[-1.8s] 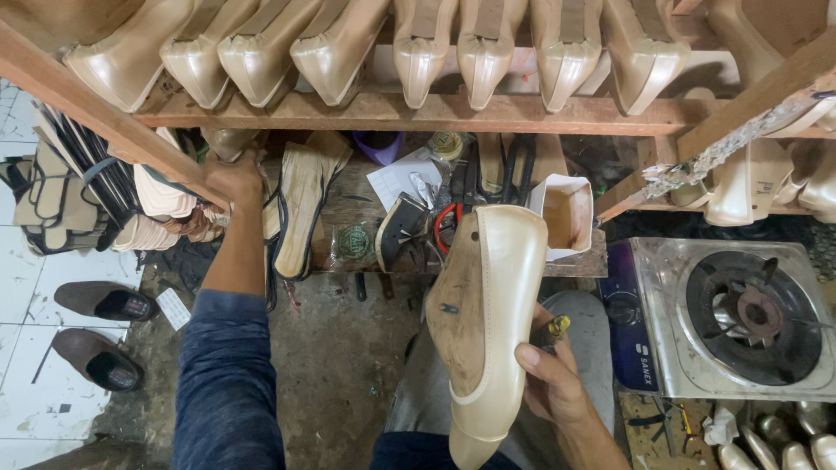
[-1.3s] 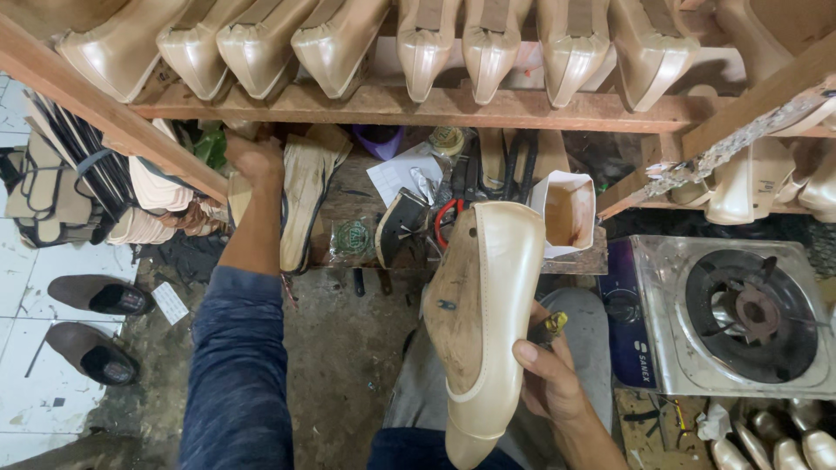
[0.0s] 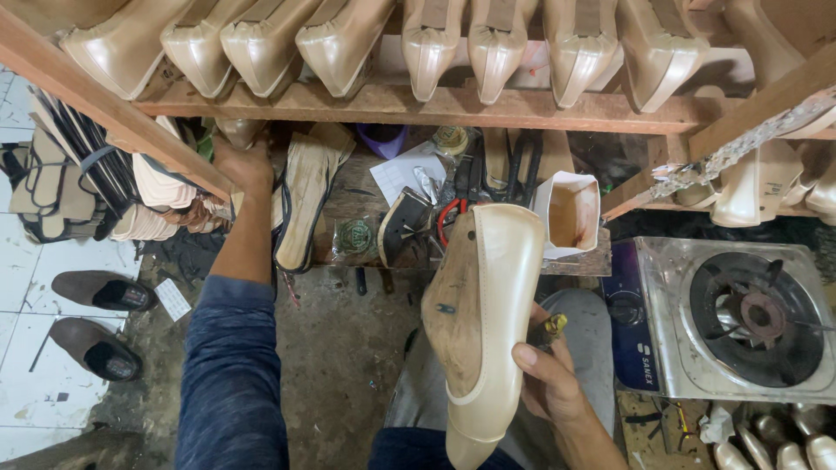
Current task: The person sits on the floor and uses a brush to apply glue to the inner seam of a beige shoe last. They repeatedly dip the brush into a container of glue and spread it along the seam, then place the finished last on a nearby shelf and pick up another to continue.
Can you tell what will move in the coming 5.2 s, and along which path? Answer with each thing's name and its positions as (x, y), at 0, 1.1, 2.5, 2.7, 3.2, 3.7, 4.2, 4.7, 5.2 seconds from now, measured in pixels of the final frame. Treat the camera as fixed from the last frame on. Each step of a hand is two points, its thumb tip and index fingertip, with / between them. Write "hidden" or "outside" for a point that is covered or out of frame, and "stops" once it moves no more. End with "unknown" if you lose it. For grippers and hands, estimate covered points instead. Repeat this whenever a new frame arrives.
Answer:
beige shoe on a last: (485, 326) (489, 326) (494, 325) (495, 324) (510, 323) (520, 326) (511, 326) (503, 334) (535, 399)
beige shoe on a last: (239, 131) (247, 129) (225, 128) (222, 128) (236, 139) (234, 149) (238, 156) stops
yellow-tipped glue brush: (547, 332) (551, 334) (555, 334) (556, 332) (569, 333) (580, 337) (571, 336) (560, 384) (678, 388)
left hand: (265, 120)/(225, 114) (263, 123)/(231, 114) (250, 120)/(209, 111) (235, 128)/(210, 116) (244, 145)/(220, 147) (239, 165)/(214, 162) (266, 201)/(233, 191) (482, 362)/(471, 298) (483, 369)/(538, 335)
right hand: (524, 352)/(501, 297) (529, 351)/(509, 301) (534, 350)/(510, 300) (535, 347)/(513, 298) (551, 347)/(525, 302) (563, 352)/(534, 305) (553, 351)/(529, 304) (525, 376)/(524, 310) (671, 360)/(655, 327)

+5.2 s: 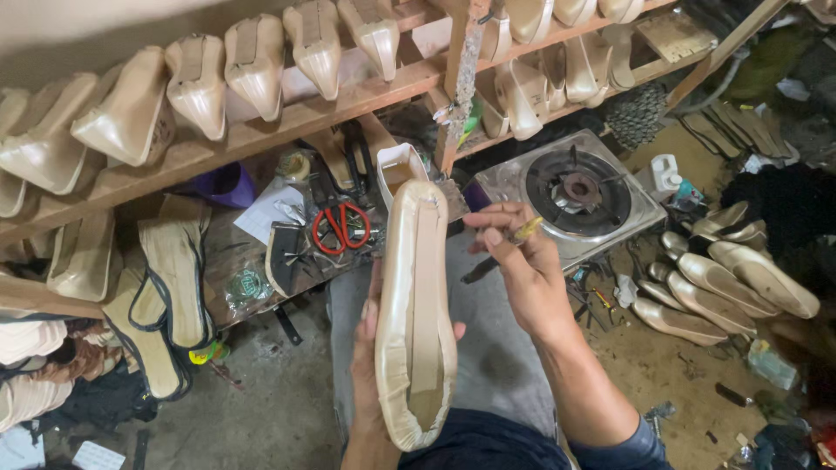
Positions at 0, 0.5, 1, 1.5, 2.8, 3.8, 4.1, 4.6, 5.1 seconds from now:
beige shoe on a last: (417, 316) (424, 283) (441, 258) (425, 308) (392, 307) (395, 309) (399, 306) (403, 303) (402, 300)
yellow-tipped glue brush: (503, 252) (511, 182) (524, 137) (498, 159) (459, 150) (467, 254) (472, 255) (478, 254) (486, 263)
left hand: (360, 312)/(404, 271) (359, 291)/(425, 247) (386, 256)/(422, 206) (374, 304)/(408, 256) (345, 302)/(370, 261) (352, 314)/(362, 267) (358, 311)/(365, 265) (364, 309)/(369, 260) (364, 302)/(369, 256)
right hand: (487, 235)/(471, 220) (512, 177)/(489, 179) (522, 139)/(506, 136) (477, 169)/(468, 162) (441, 178)/(440, 172) (425, 257)/(414, 241) (434, 252)/(422, 239) (435, 248)/(426, 235) (443, 256)/(428, 241)

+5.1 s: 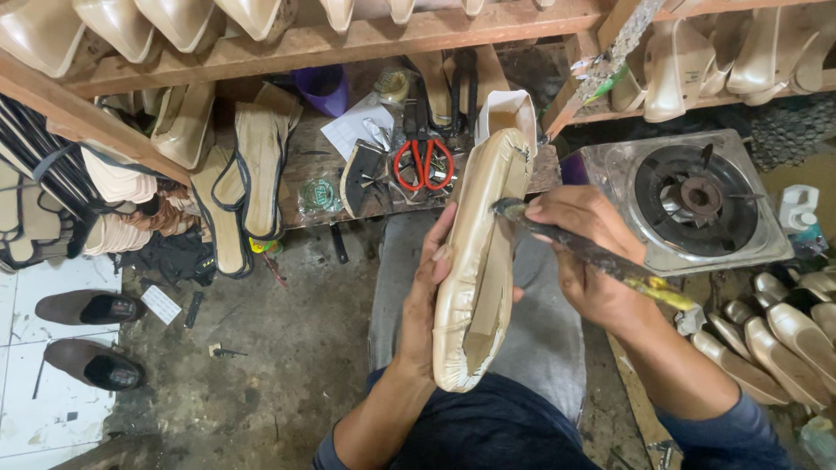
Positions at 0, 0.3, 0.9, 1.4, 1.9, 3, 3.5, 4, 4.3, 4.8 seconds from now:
beige shoe on a last: (479, 261) (480, 256) (479, 255) (482, 253) (467, 246) (463, 233) (476, 243) stops
yellow-tipped glue brush: (592, 253) (589, 273) (581, 289) (587, 289) (564, 325) (616, 154) (589, 240) (586, 290) (593, 291) (565, 350)
left hand: (443, 252)/(455, 205) (446, 249)/(455, 202) (443, 245)/(454, 202) (447, 249)/(459, 202) (433, 238)/(440, 200) (427, 230)/(437, 193) (442, 251)/(446, 195) (442, 248)/(443, 192) (446, 251)/(449, 194) (442, 242)/(448, 198)
right hand: (540, 230)/(535, 210) (542, 241)/(534, 226) (536, 239)/(527, 231) (537, 263)/(531, 245) (524, 291)/(515, 263) (559, 187)/(558, 170) (524, 246)/(526, 226) (511, 289)/(511, 264) (522, 274)/(520, 255) (509, 320)/(501, 285)

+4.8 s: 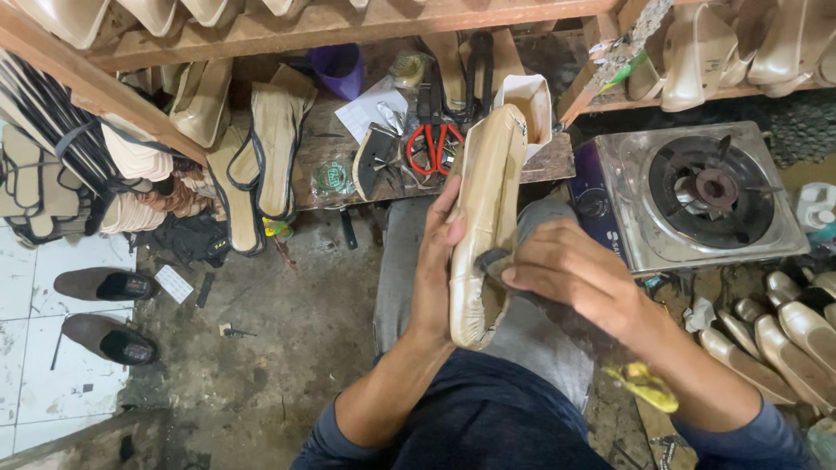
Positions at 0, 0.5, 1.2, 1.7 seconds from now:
yellow-tipped glue brush: (575, 326) (567, 306) (548, 371) (561, 254)
left hand: (455, 221)/(461, 180) (456, 214)/(464, 180) (454, 204)/(476, 176) (456, 211)/(469, 181)
right hand: (519, 297)/(513, 262) (517, 284)/(510, 247) (512, 334)/(493, 308) (516, 295)/(510, 278)

